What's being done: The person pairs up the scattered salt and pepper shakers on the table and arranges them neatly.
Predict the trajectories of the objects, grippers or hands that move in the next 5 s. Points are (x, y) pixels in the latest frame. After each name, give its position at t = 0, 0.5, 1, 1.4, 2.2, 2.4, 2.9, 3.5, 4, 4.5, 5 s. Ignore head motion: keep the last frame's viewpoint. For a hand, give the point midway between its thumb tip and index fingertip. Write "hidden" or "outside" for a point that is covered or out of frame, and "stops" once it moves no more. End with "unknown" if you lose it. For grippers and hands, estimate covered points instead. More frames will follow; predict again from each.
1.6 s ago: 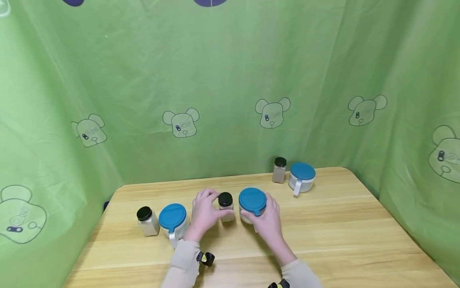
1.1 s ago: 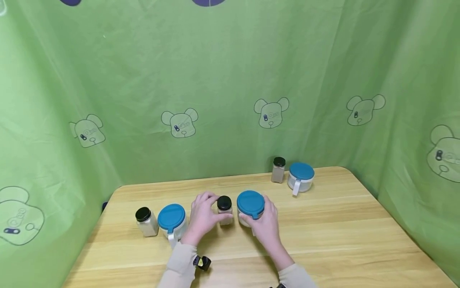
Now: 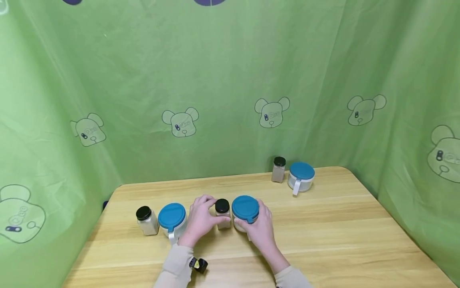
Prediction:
white seasoning pot with blue lid: (245, 213) (244, 214) (243, 216) (242, 217) (241, 218) (240, 218) (240, 217) (238, 220) (237, 220) (252, 222) (252, 222)
left hand: (236, 208) (235, 208) (235, 210) (234, 210) (234, 211) (234, 212) (233, 211) (233, 210) (233, 208) (231, 204) (231, 200)
right hand: (258, 208) (256, 208) (255, 210) (255, 210) (254, 211) (253, 211) (253, 211) (252, 211) (251, 208) (257, 201) (273, 193)

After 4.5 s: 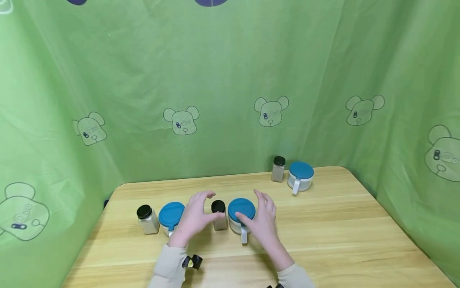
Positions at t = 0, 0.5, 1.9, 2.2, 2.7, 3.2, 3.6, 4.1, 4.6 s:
left hand: (231, 202) (231, 198) (261, 187) (267, 183) (276, 170) (280, 157) (283, 154) (288, 155) (287, 157)
right hand: (257, 200) (273, 191) (299, 178) (304, 175) (309, 170) (312, 166) (312, 165) (311, 167) (313, 169)

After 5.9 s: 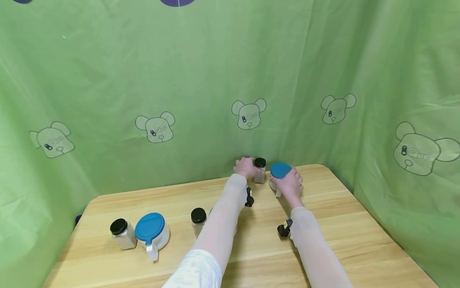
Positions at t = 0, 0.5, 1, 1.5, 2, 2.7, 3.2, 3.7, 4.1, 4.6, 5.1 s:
glass shaker with black cap: (259, 170) (261, 172) (261, 172) (261, 173) (260, 171) (261, 169) (263, 170) (265, 172) (265, 175) (265, 178) (265, 183)
white seasoning pot with blue lid: (281, 177) (281, 177) (281, 177) (282, 177) hidden hidden (286, 176) (286, 178) (287, 180) (289, 182) (291, 186)
left hand: (270, 164) (271, 166) (272, 168) (272, 169) (270, 167) (272, 164) (273, 165) (274, 167) (274, 169) (274, 173) (274, 178)

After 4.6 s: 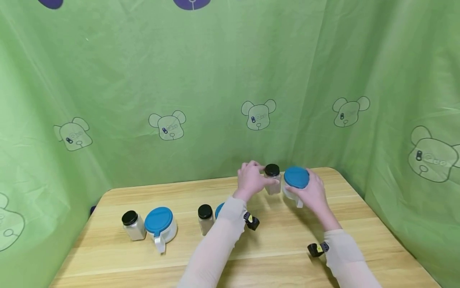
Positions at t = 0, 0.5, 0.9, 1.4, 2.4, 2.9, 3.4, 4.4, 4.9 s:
glass shaker with black cap: (272, 178) (272, 183) (272, 188) (273, 193) (276, 200) (278, 205) (278, 208) (280, 213) (280, 214)
white seasoning pot with blue lid: (296, 183) (298, 187) (299, 190) (299, 193) (305, 198) (307, 199) (307, 201) (304, 207) (303, 209)
left hand: (282, 174) (282, 178) (283, 182) (284, 187) (286, 194) (289, 199) (290, 203) (292, 208) (291, 208)
right hand: (308, 177) (310, 180) (311, 182) (310, 186) (316, 190) (318, 191) (318, 194) (315, 200) (313, 202)

